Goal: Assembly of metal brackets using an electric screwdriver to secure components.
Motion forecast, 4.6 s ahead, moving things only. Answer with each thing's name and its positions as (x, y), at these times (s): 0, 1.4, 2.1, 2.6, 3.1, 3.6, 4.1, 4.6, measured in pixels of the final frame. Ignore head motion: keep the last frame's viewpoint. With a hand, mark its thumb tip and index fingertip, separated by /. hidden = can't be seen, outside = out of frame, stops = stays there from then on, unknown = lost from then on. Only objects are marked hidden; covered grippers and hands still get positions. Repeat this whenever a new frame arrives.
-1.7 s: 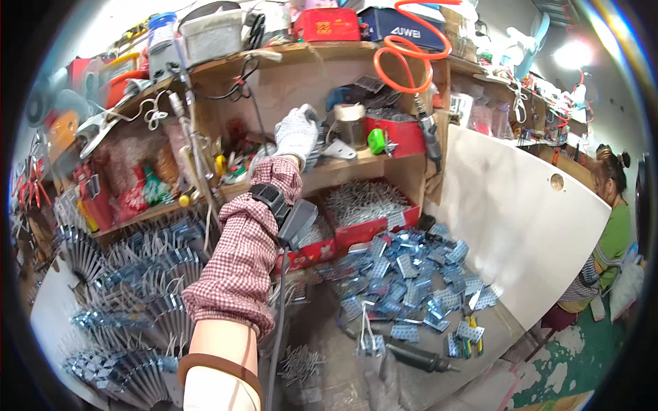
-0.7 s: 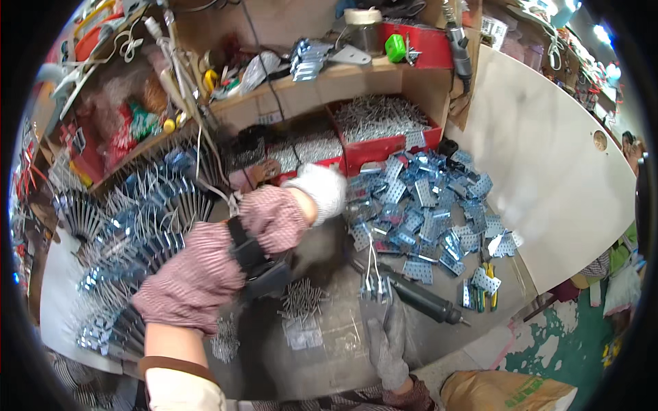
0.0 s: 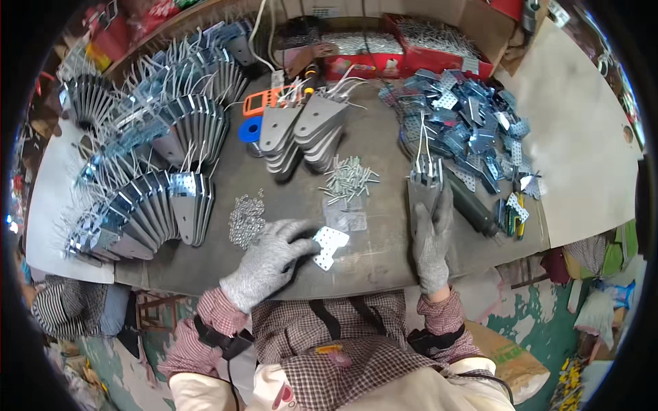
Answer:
dark green electric screwdriver: (469, 203) (469, 203) (451, 182) (409, 227) (403, 226) stops
gray triangular plate with white wires: (425, 197) (321, 264) (322, 263) (322, 269) (320, 266) (321, 273) stops
perforated blue metal bracket: (329, 246) (311, 236) (317, 244) stops
left hand: (301, 260)/(313, 247) (295, 239)/(287, 217) (335, 303)/(316, 256) (330, 305)/(316, 256) (328, 301)/(315, 256) (265, 235)/(268, 224) (311, 269)/(300, 263) (314, 281)/(310, 266)
right hand: (419, 206)/(441, 181) (326, 270)/(331, 235) (462, 208)/(474, 182) (455, 208)/(435, 192) (446, 205)/(427, 190) (443, 201)/(421, 181) (439, 201)/(421, 184) (440, 202)/(424, 199)

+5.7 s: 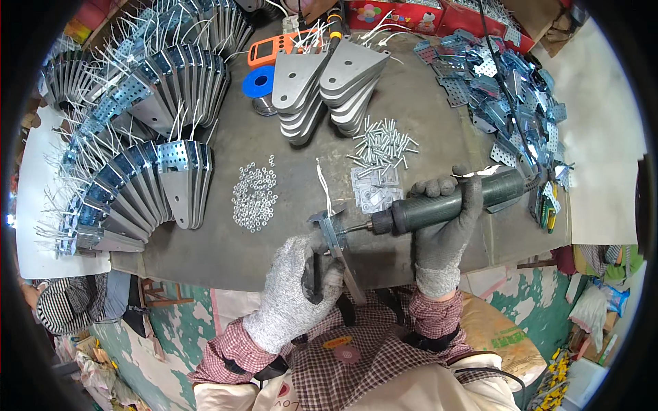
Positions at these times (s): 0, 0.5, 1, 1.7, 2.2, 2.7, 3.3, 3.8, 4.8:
dark green electric screwdriver: (447, 203) (450, 200) (444, 199) (438, 201) (439, 202) (440, 200) (437, 206) (487, 158) (500, 170)
gray triangular plate with white wires: (342, 259) (339, 224) (336, 225) (332, 225) (332, 222) (329, 220) (336, 221) (329, 258) (160, 197)
perforated blue metal bracket: (327, 230) (348, 256) (343, 253) (342, 258) (341, 260) (337, 255) (338, 267) (351, 257) (151, 166)
left hand: (334, 268)/(323, 244) (326, 274)/(336, 255) (277, 197)/(279, 186) (333, 258)/(326, 243) (356, 282)/(338, 219) (339, 266)/(327, 225) (320, 253)/(336, 245) (316, 285)/(340, 250) (297, 100)/(264, 72)
right hand: (479, 181)/(459, 168) (493, 184)/(472, 162) (480, 177)/(456, 158) (478, 176)/(460, 177) (482, 180)/(458, 163) (479, 177)/(457, 164) (472, 188)/(448, 183) (490, 188)/(503, 149) (447, 197)/(446, 184)

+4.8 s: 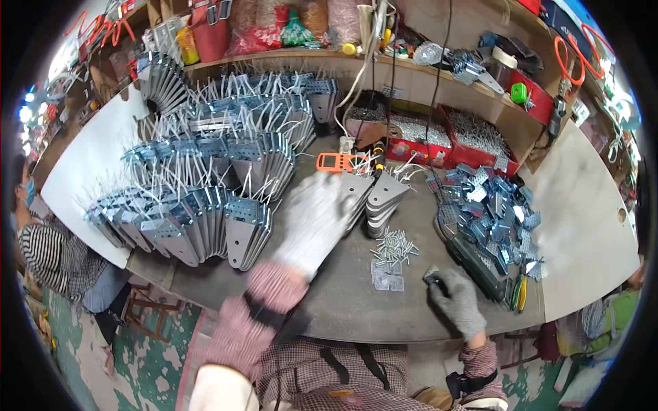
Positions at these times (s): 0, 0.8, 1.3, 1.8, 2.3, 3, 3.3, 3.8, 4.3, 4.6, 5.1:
gray triangular plate with white wires: (354, 191) (359, 306) (368, 300) (367, 298) (370, 294) (371, 297) (371, 295) (426, 300) (426, 291) (436, 301) (394, 312)
perforated blue metal bracket: hidden (397, 302) (389, 303) (390, 300) (393, 295) (393, 289) (391, 286) (431, 279) (429, 275) (442, 283) (394, 283)
perforated blue metal bracket: hidden hidden hidden hidden hidden hidden hidden hidden hidden (392, 285) (372, 302)
left hand: (351, 205)/(334, 179) (367, 335)/(375, 276) (374, 325)/(383, 278) (378, 322)/(379, 275) (381, 318)/(379, 272) (377, 316)/(388, 270) (375, 317)/(387, 269) (463, 212)/(470, 203) (462, 214)/(467, 210) (375, 280)/(387, 277) (366, 294)/(362, 286)
right hand: (435, 287)/(435, 277) (415, 317)/(410, 310) (419, 247)/(421, 238) (394, 284)/(386, 264) (417, 256)/(416, 239) (383, 310)/(385, 298) (383, 314)/(382, 305) (428, 311)/(440, 285) (422, 311)/(434, 282) (429, 314)/(449, 291) (396, 323)/(409, 287)

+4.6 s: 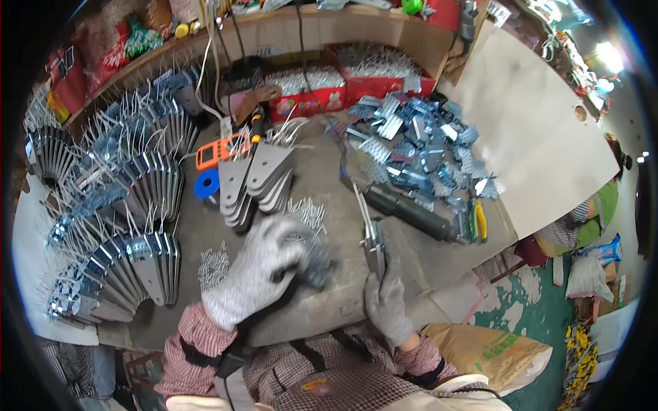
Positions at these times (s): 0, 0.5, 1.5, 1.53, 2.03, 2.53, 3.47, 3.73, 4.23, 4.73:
dark green electric screwdriver: (408, 213) (408, 213) (408, 213) (408, 213) (400, 205) (380, 241) (368, 252) stops
gray triangular plate with white wires: (376, 261) (326, 293) (298, 307) (297, 306) (288, 298) (291, 298) (290, 300) stops
perforated blue metal bracket: (377, 237) (316, 261) (294, 271) (293, 271) (283, 275) stops
perforated blue metal bracket: (315, 263) (298, 289) (279, 284) (278, 281) stops
left hand: (289, 266)/(298, 261) (285, 286)/(278, 278) (274, 292)/(259, 275) (274, 291)/(261, 273) (306, 326)/(276, 290) (306, 329)/(277, 294) (306, 329)/(279, 290) (302, 331)/(276, 288) (235, 281)/(235, 272) (254, 295)/(250, 291)
right hand: (371, 279)/(385, 246) (331, 306)/(332, 260) (312, 324)/(303, 282) (311, 323)/(304, 280) (405, 231)/(417, 202) (420, 226)/(398, 198) (407, 228)/(390, 221) (405, 226)/(383, 210) stops

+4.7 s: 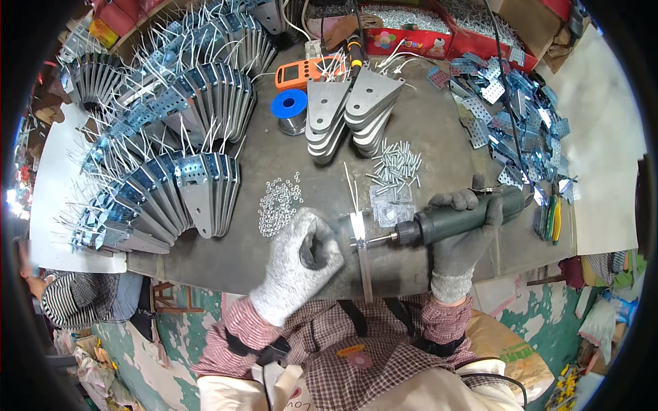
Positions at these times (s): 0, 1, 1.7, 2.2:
left hand: (323, 242)/(321, 238) (349, 257)/(340, 247) (358, 265)/(355, 249) (361, 263)/(354, 248)
right hand: (501, 201)/(480, 176) (505, 204)/(486, 177) (500, 200)/(484, 193) (502, 201)/(485, 200)

